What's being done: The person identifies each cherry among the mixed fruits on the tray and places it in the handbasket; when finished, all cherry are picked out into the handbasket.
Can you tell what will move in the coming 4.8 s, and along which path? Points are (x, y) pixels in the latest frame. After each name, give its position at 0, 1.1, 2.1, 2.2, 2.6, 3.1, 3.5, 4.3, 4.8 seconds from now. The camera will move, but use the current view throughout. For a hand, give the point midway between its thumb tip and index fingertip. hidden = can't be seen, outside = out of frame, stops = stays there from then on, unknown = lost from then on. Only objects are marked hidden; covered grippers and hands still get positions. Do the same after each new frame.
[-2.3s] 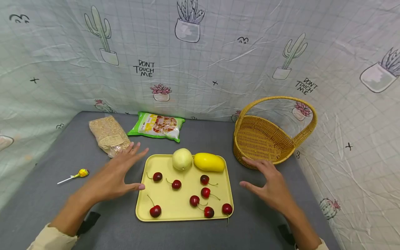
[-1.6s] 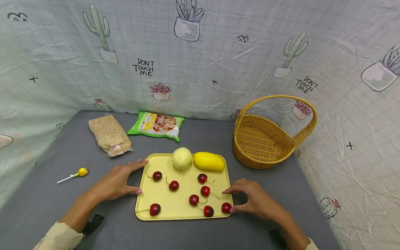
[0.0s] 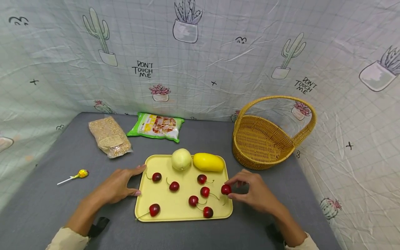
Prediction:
red cherry: (226, 189) (246, 146) (250, 132) (248, 132) (246, 133) (245, 139) stops
right hand: (225, 192) (247, 148) (249, 132) (248, 132) (246, 133) (244, 140) (244, 141) (247, 132) (239, 132)

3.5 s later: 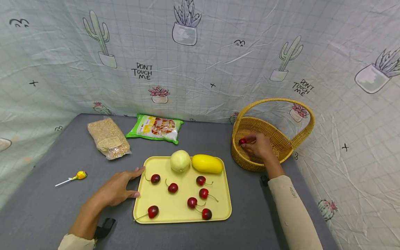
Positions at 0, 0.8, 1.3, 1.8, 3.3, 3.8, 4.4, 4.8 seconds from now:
red cherry: (201, 181) (201, 181) (201, 181) (201, 181) (200, 181) (201, 174) (211, 160) (224, 148)
right hand: (243, 142) (245, 133) (238, 134) (214, 161) (197, 183) (199, 177) (208, 162) (222, 149)

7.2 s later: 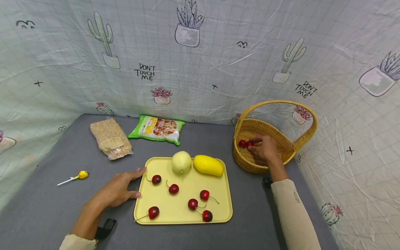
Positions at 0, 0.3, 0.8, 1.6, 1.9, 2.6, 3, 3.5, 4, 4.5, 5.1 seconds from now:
red cherry: (204, 195) (204, 195) (204, 195) (204, 195) (204, 195) (204, 195) (203, 196) (206, 182) (222, 160) (240, 142) (252, 135)
right hand: (249, 144) (251, 138) (257, 127) (222, 163) (214, 179) (204, 197) (202, 198) (205, 184) (221, 163) (240, 143) (252, 135)

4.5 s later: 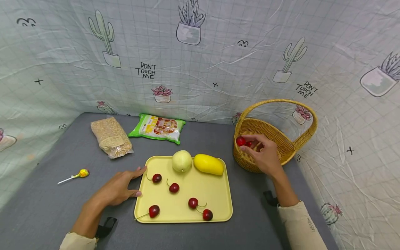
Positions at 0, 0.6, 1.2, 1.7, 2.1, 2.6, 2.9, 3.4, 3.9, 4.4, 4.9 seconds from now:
red cherry: (241, 141) (252, 134) (258, 134) (258, 135) (257, 139) stops
right hand: (241, 143) (252, 134) (257, 133) (257, 135) (257, 139) (256, 139) (259, 133) (258, 128) (249, 135) (236, 149) (220, 171)

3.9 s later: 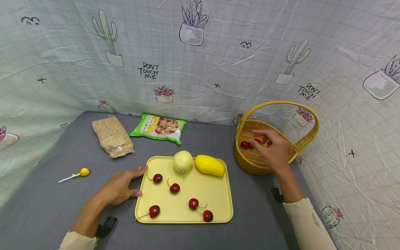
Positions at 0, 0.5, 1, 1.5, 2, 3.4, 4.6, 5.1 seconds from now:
red cherry: (194, 203) (194, 203) (194, 203) (194, 203) (194, 203) (196, 182) (241, 142) (252, 137)
right hand: (251, 136) (237, 150) (221, 172) (205, 193) (192, 204) (193, 185) (238, 143) (251, 137)

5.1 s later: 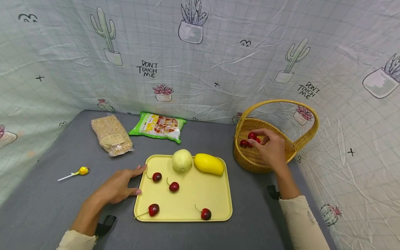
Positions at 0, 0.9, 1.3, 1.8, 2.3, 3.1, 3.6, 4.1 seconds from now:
red cherry: (252, 136) (262, 135) (262, 138) (261, 141) stops
right hand: (250, 136) (260, 134) (261, 138) (259, 140) (260, 135) (255, 132) (238, 153) (223, 181)

